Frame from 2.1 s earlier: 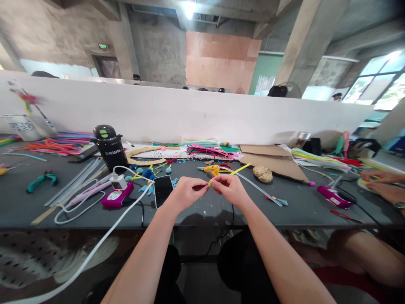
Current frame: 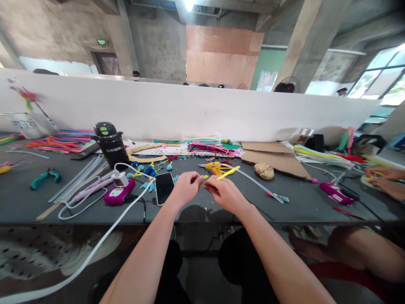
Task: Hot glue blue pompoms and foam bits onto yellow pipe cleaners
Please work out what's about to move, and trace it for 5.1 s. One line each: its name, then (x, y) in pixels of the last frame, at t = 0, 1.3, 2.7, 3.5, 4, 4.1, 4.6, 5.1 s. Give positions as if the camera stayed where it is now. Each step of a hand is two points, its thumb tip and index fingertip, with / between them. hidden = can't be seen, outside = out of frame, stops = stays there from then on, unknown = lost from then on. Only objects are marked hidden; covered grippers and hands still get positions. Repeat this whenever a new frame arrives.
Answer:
yellow pipe cleaner: (218, 178) (222, 175) (206, 177) (208, 177) (205, 176) stops
left hand: (205, 178)/(200, 187) (195, 165)/(199, 177) (202, 172)/(199, 183) (205, 176)/(205, 183) (204, 175)/(204, 180) stops
right hand: (206, 187)/(203, 190) (208, 181)/(205, 179) (207, 180)/(204, 179) (212, 175)/(211, 181) (207, 179)/(204, 182) (205, 181)/(200, 182) (208, 179)/(202, 177) (208, 179)/(206, 180)

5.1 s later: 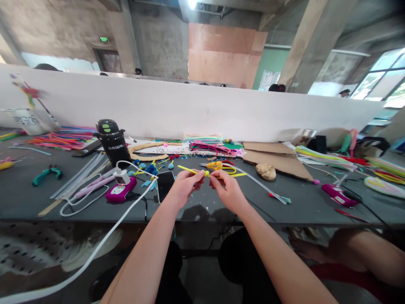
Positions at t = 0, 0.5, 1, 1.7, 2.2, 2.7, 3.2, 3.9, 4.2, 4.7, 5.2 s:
yellow pipe cleaner: (207, 174) (207, 188) (206, 174) (199, 162) (211, 172) (210, 173) (209, 185) (207, 174) (207, 172) (210, 188) (208, 186)
left hand: (208, 172)/(206, 177) (209, 188)/(204, 194) (207, 174)/(206, 182) (200, 162)/(200, 169) (209, 172)/(210, 173) (210, 169)/(209, 176) (213, 183)/(209, 189) (207, 172)/(205, 178) (207, 168)/(204, 177) (211, 186)/(207, 192) (207, 184)/(203, 191)
right hand: (211, 178)/(209, 179) (212, 186)/(204, 183) (214, 179)/(207, 173) (214, 176)/(211, 177) (214, 176)/(211, 178) (213, 180)/(210, 179) (213, 188)/(214, 191) (206, 180)/(207, 181) (205, 182)/(207, 187) (211, 190)/(211, 189) (214, 185)/(211, 185)

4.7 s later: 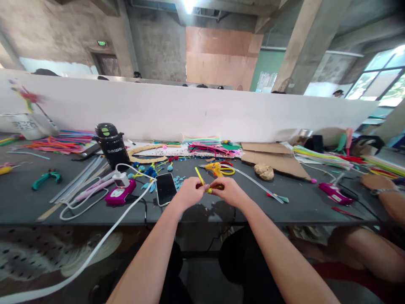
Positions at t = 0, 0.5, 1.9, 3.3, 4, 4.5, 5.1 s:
yellow pipe cleaner: (208, 189) (206, 187) (207, 181) (204, 172) stops
left hand: (209, 187)/(205, 193) (206, 185)/(202, 192) (208, 176)/(204, 182) (204, 166)/(200, 179) (203, 172)/(206, 177) (206, 182)/(205, 180) (206, 173)/(205, 181)
right hand: (209, 191)/(209, 190) (212, 186)/(209, 186) (209, 185)/(209, 185) (206, 179)/(203, 179) (211, 177)/(211, 178) (211, 178)/(212, 179) (208, 180)/(208, 181)

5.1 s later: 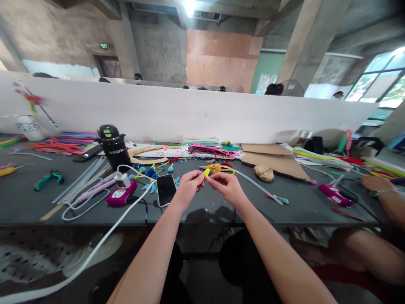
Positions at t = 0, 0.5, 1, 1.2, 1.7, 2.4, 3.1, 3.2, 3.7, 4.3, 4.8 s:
yellow pipe cleaner: (206, 173) (212, 197) (209, 202) (208, 200) (205, 185) (207, 171) (209, 174) stops
left hand: (206, 175)/(205, 182) (210, 197)/(208, 203) (207, 203)/(204, 208) (205, 200)/(202, 206) (206, 186)/(203, 193) (204, 175)/(206, 179) (208, 178)/(206, 185) stops
right hand: (208, 181)/(208, 182) (209, 202)/(208, 201) (210, 200)/(206, 201) (206, 197)/(207, 199) (207, 181)/(206, 185) (212, 172)/(209, 175) (207, 179)/(207, 181) (206, 180)/(208, 183) (211, 181)/(206, 174) (212, 176)/(209, 179) (210, 179)/(207, 178)

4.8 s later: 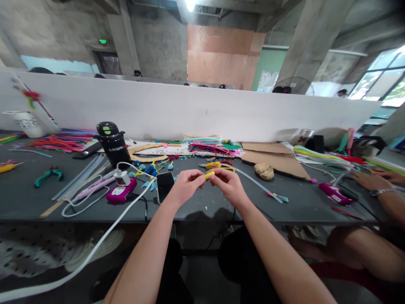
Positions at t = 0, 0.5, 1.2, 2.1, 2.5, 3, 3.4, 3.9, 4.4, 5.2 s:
left hand: (208, 177)/(207, 184) (204, 177)/(205, 180) (208, 175)/(208, 177) (209, 172)/(207, 172) (210, 174)/(209, 172) (212, 175)/(211, 172) stops

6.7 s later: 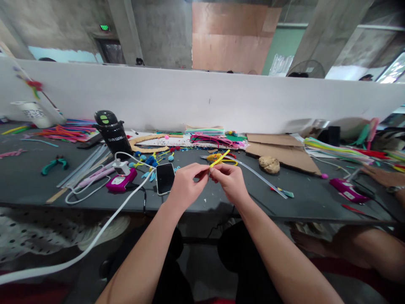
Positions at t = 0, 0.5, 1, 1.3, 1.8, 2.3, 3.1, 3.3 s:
yellow pipe cleaner: (213, 165) (213, 166) (213, 164) (206, 170) (204, 179) (200, 182) stops
left hand: (208, 174)/(214, 170) (209, 172)/(212, 167) (211, 171)/(212, 174) (203, 172)/(205, 173) (200, 182)/(203, 183) (193, 182)/(199, 183) stops
right hand: (210, 169)/(209, 172) (214, 166)/(209, 171) (211, 168)/(210, 171) (209, 169)/(207, 173) (205, 182)/(205, 182) (203, 182)/(203, 183) (200, 182)/(200, 183) (200, 183)/(200, 183)

